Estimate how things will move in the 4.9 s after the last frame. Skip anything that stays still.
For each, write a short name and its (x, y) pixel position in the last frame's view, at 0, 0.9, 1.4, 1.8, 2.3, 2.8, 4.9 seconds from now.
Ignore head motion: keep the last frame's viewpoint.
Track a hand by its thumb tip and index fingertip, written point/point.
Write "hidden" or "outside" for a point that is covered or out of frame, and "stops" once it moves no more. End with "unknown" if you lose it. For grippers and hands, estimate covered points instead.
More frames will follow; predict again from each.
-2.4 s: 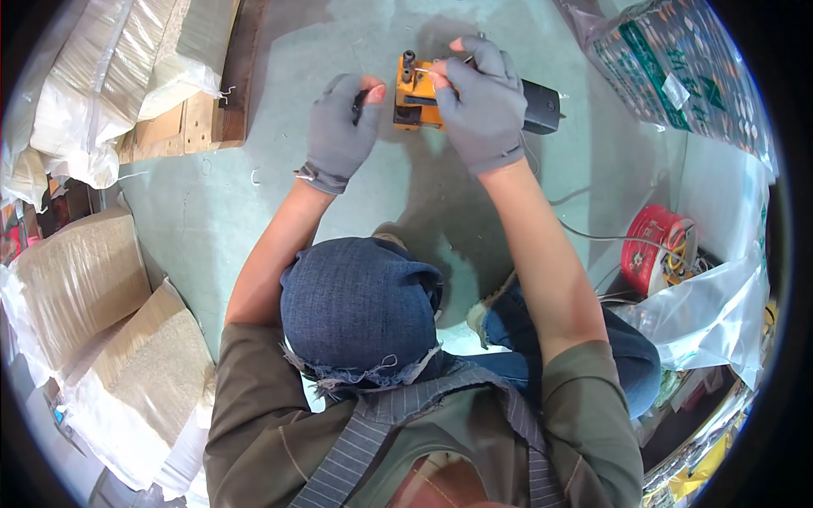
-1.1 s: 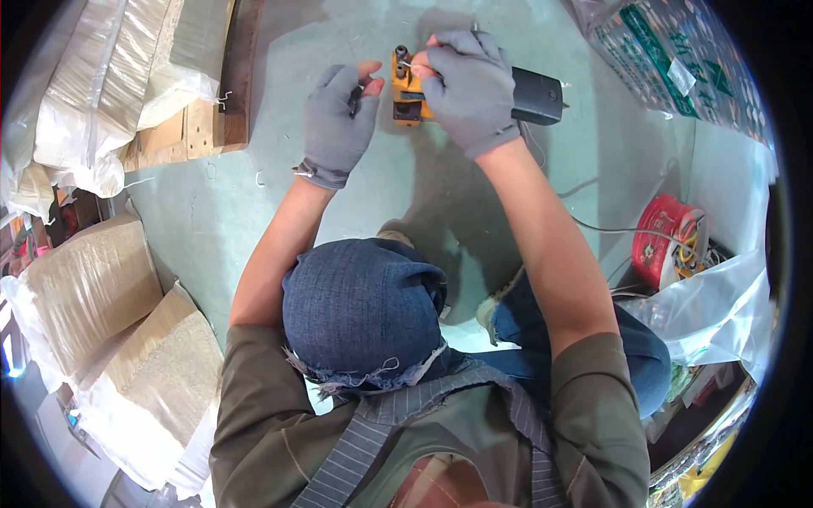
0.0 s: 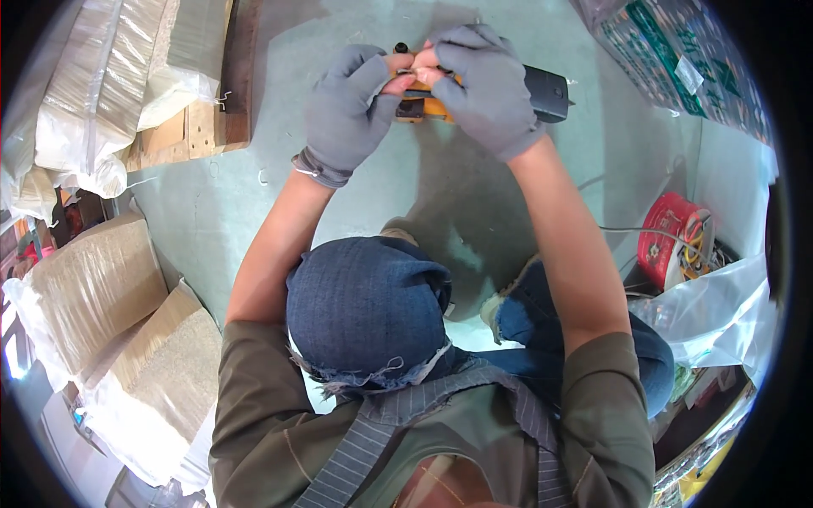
white thread: (408, 71) (313, 68) (379, 202) (395, 112) (423, 186) (416, 163) (408, 68)
left hand: (403, 81)/(401, 65) (208, 81)/(224, 77) (340, 189)/(329, 188) (365, 161)/(357, 158) (329, 145)/(328, 142) (341, 144)/(344, 137) (362, 96)/(356, 90)
right hand: (429, 72)/(430, 59) (461, 50)/(452, 8) (418, 200)/(395, 176) (405, 184)/(407, 170) (475, 397)/(463, 389) (490, 373)/(480, 361) (434, 67)/(435, 63)

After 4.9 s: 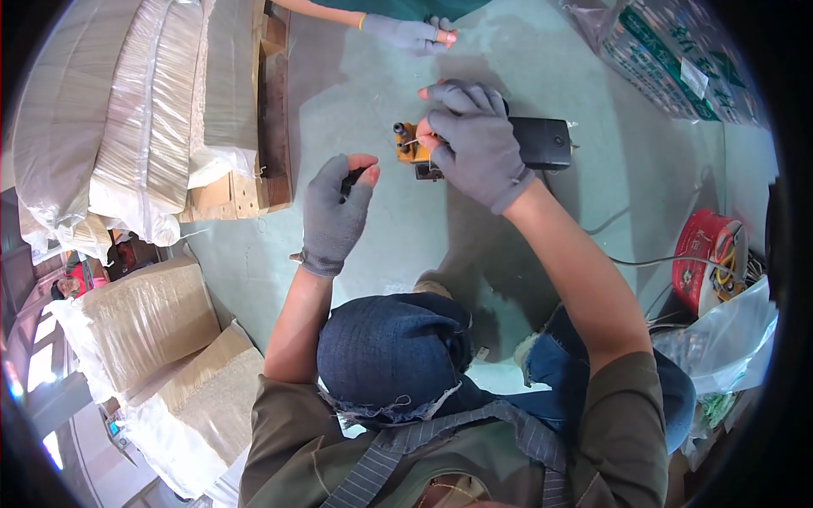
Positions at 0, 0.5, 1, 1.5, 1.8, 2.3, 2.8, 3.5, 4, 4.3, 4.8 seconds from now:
white thread: (412, 141) (401, 149) (396, 145) (376, 137) (334, 163) (316, 206) (358, 193) (385, 183) (390, 170) (414, 151) (417, 134)
left hand: (374, 173)/(370, 166) (387, 154)/(386, 143) (380, 153)/(377, 150) (329, 152)/(336, 149) (242, 209)/(247, 205) (223, 252)/(238, 258) (340, 240)/(344, 218) (381, 226)/(403, 204) (371, 203)/(373, 199) (394, 189)/(394, 188) (414, 170)/(413, 165)
right hand: (435, 137)/(436, 132) (423, 142)/(427, 138) (426, 142)/(427, 134) (445, 134)/(441, 113) (523, 94)/(520, 77) (434, 163)/(418, 123) (427, 190)/(411, 146) (396, 227)/(399, 229) (553, 114)/(551, 111) (607, 127)/(603, 110) (619, 139)/(609, 124)

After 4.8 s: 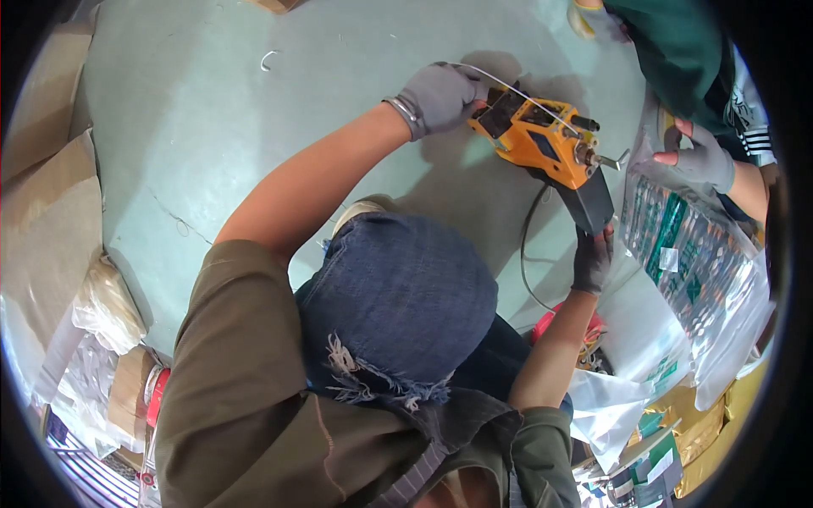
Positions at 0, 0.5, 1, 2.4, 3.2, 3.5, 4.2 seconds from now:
left hand: (473, 105)/(474, 100) (472, 101)/(473, 93) (473, 95)/(473, 88) (482, 109)/(481, 106) (480, 109)/(481, 106) (480, 109)/(482, 107) (472, 127)/(470, 123)
right hand: (603, 232)/(603, 216) (603, 225)/(604, 209) (573, 220)/(581, 205) (591, 220)/(594, 205) (595, 219)/(595, 206) (598, 220)/(596, 206) (508, 211)/(501, 200)

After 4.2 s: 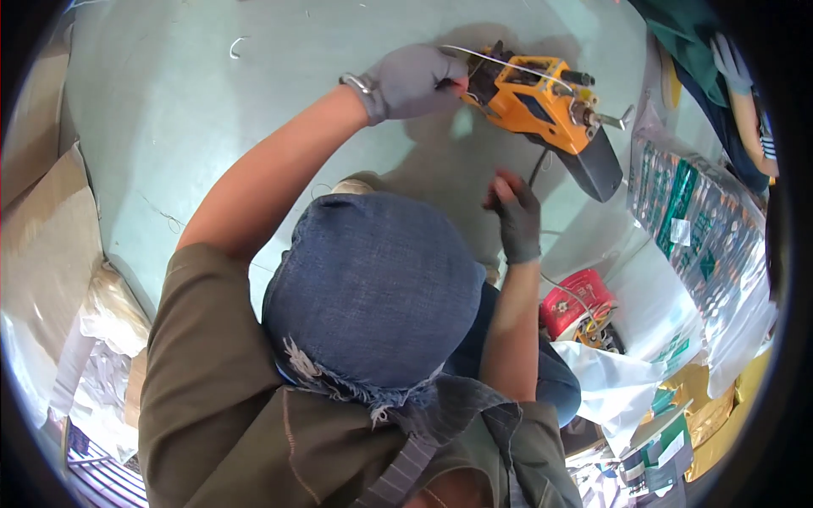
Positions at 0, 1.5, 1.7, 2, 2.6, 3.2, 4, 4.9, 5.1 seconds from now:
white thread: (503, 62) (524, 67) (526, 69) (524, 70) (520, 76) (522, 71) (523, 71) (524, 75) (518, 68)
left hand: (457, 94)/(455, 90) (474, 78)/(477, 74) (473, 78)/(474, 72) (472, 87)/(471, 84) (475, 107)/(478, 103) (472, 79)/(474, 72) (475, 80)/(480, 72) (475, 82)/(475, 77) (473, 87)/(481, 89)
right hand: (506, 183)/(499, 172) (490, 124)/(505, 106) (489, 124)/(504, 105) (496, 118)/(507, 105) (495, 112)/(488, 113) (489, 117)/(510, 102) (491, 115)/(512, 100) (496, 99)/(507, 97) (501, 111)/(503, 106)

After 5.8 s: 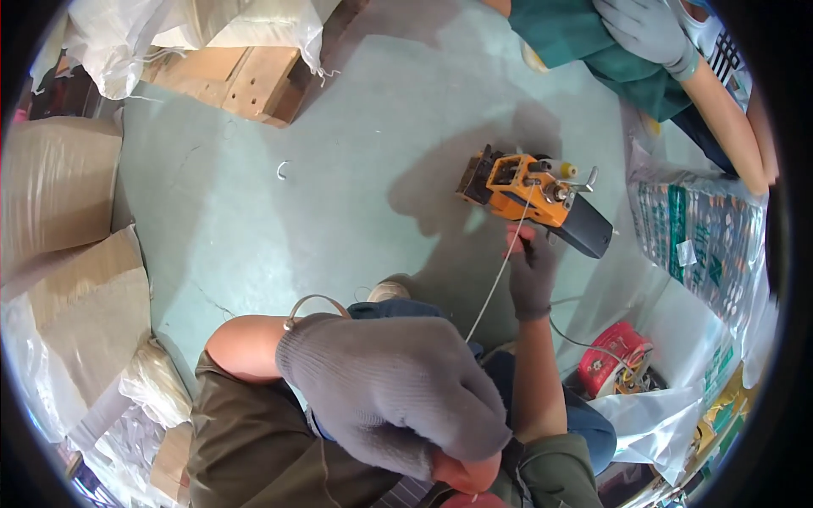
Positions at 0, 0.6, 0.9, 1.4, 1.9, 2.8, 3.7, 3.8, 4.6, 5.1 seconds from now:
white thread: (499, 273) (473, 174) (477, 181) (508, 169) (492, 162) (503, 164) (494, 162) stops
left hand: (453, 496)/(461, 480) (461, 231)/(464, 224) (463, 229)/(464, 220) (466, 189)/(470, 182) (470, 185)/(475, 176) (472, 180)/(475, 174) (473, 179)/(474, 177) (476, 181)/(477, 180) (464, 178)/(463, 175) (465, 176)/(466, 172)
right hand: (511, 238)/(510, 230) (494, 239)/(483, 235) (484, 233)/(480, 233) (484, 229)/(501, 198) (488, 231)/(504, 199) (487, 228)/(502, 198) (489, 185)/(497, 183) (487, 184)/(494, 181) stops

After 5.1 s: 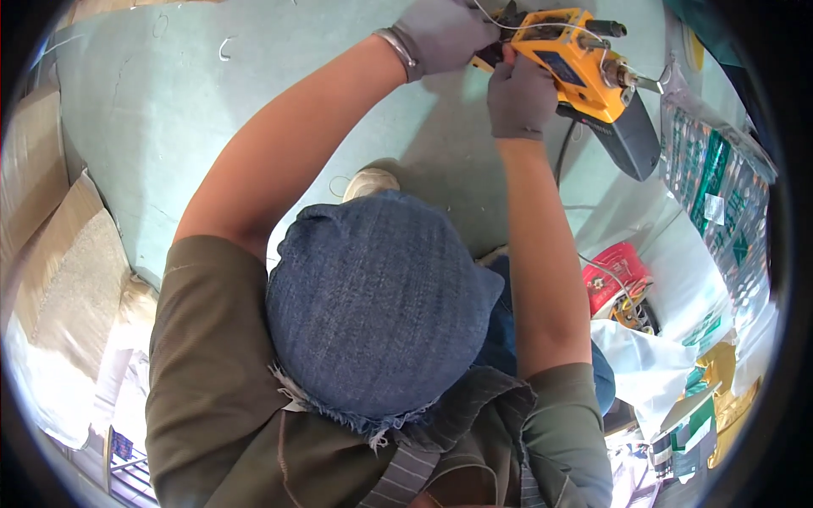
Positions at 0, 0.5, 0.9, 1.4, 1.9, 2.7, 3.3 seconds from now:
white thread: (523, 27) (525, 32) (523, 27) (506, 69) hidden hidden hidden
left hand: (478, 42)/(479, 37) (486, 47)/(486, 41) (491, 43)/(499, 34) (482, 118)/(504, 102) (324, 77)/(304, 28) (496, 318)/(521, 252) (394, 416)/(399, 377)
right hand: (501, 53)/(513, 54) (506, 54)/(515, 51) (500, 55)/(510, 55) (517, 131)/(508, 127) (604, 338)/(630, 305) (568, 388)/(580, 377) (488, 451)/(495, 438)

